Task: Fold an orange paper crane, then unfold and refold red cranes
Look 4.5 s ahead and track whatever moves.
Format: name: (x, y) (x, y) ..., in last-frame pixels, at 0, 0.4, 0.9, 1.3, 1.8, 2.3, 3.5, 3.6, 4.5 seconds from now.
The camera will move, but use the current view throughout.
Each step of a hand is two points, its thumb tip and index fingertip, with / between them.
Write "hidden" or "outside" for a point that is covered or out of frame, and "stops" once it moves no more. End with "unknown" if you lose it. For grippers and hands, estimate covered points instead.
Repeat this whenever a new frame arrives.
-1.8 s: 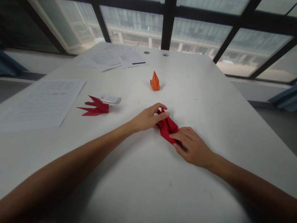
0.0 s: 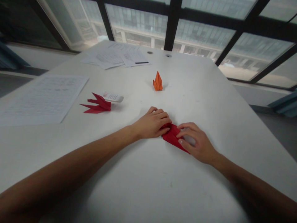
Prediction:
left hand: (169, 129)/(170, 125) (172, 136)/(172, 130) (170, 135)/(170, 136) (171, 136)/(174, 136) (171, 137)/(170, 138) (173, 146)/(171, 138) (167, 142)/(172, 135) (167, 139)/(172, 133) (161, 131)/(170, 131)
right hand: (181, 139)/(178, 138) (181, 135)/(179, 132) (181, 136)/(180, 138) (182, 133)/(180, 134) (184, 131)/(179, 132) (176, 147)/(175, 146) (173, 153)/(174, 140) (173, 150)/(173, 137) (177, 139)/(175, 132)

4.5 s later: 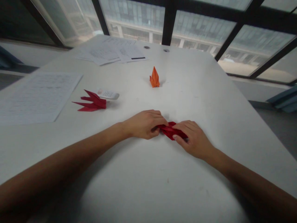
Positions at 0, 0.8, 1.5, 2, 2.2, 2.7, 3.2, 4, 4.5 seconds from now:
red paper crane: (170, 131) (175, 132) (175, 140) (174, 143) (173, 143) (173, 142) (173, 142) (174, 142) (176, 141)
left hand: (158, 129)/(168, 128) (171, 128)/(170, 121) (172, 137)/(172, 135) (171, 137)/(170, 137) (171, 137)/(167, 138) (168, 136)/(167, 137) (167, 136)/(171, 139) (165, 136)/(168, 137) (163, 135)/(163, 137)
right hand: (174, 136)/(172, 129) (180, 133)/(180, 136) (179, 135)/(175, 135) (181, 140)/(177, 142) (180, 142)/(178, 145) (182, 144)/(183, 147) (180, 143)/(184, 148) (184, 142)/(188, 147) (189, 140)/(192, 148)

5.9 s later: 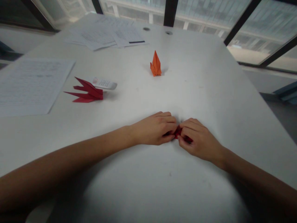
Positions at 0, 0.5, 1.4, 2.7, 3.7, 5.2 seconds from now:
red paper crane: (178, 132) (176, 132) (173, 129) (182, 117) (176, 121) (184, 118)
left hand: (175, 136)/(170, 137) (173, 136)/(176, 134) (166, 132)/(174, 128) (180, 120)/(169, 118) (186, 133)/(184, 117) (186, 127)/(177, 123)
right hand: (180, 136)/(185, 141) (184, 137)/(181, 141) (178, 136)/(177, 134) (188, 120)/(187, 122) (191, 132)/(194, 137) (189, 123)/(190, 125)

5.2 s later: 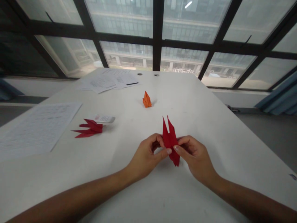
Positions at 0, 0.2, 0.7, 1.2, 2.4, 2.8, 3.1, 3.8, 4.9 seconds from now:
red paper crane: (171, 142) (170, 145) (169, 146) (167, 148) (168, 149) (169, 150) (169, 153) (171, 159) (172, 137)
left hand: (173, 150)/(166, 147) (171, 149)/(168, 146) (171, 147)/(164, 135) (167, 141)/(161, 129) (167, 144)/(166, 140) (168, 146)/(165, 129) (167, 141)/(166, 141) (170, 143)/(169, 142) (167, 150)/(170, 144)
right hand: (175, 146)/(177, 147) (173, 148)/(176, 150) (172, 146)/(175, 139) (171, 146)/(173, 146) (172, 147)/(172, 135) (171, 145)/(172, 146) (171, 145)/(175, 149) (173, 144)/(179, 154) (175, 149)/(172, 145)

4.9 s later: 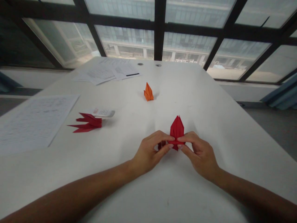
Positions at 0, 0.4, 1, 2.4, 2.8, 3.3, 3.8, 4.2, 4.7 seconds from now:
red paper crane: (177, 133) (176, 137) (174, 137) (176, 143) stops
left hand: (171, 146)/(175, 141) (167, 149)/(175, 147) (176, 148)/(170, 130) (171, 150)/(174, 136) (172, 149)/(174, 135) (172, 148)/(173, 137) (171, 148)/(173, 140) stops
right hand: (180, 145)/(177, 142) (180, 150)/(175, 145) (178, 143)/(178, 135) (184, 141)/(184, 134) (183, 141)/(187, 141) (183, 140)/(182, 136) (184, 140)/(184, 138) (183, 142)/(181, 137) (185, 142)/(183, 141)

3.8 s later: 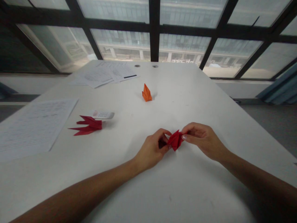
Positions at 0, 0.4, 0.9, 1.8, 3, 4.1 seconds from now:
left hand: (171, 146)/(172, 138) (171, 146)/(171, 139) (171, 145)/(171, 139) (167, 144)/(168, 140) (172, 148)/(172, 143) (175, 153)/(169, 145)
right hand: (182, 137)/(182, 135) (182, 139)/(180, 134) (184, 139)/(182, 138) (178, 142)/(178, 137) (181, 138)/(179, 136) (185, 142)/(184, 145)

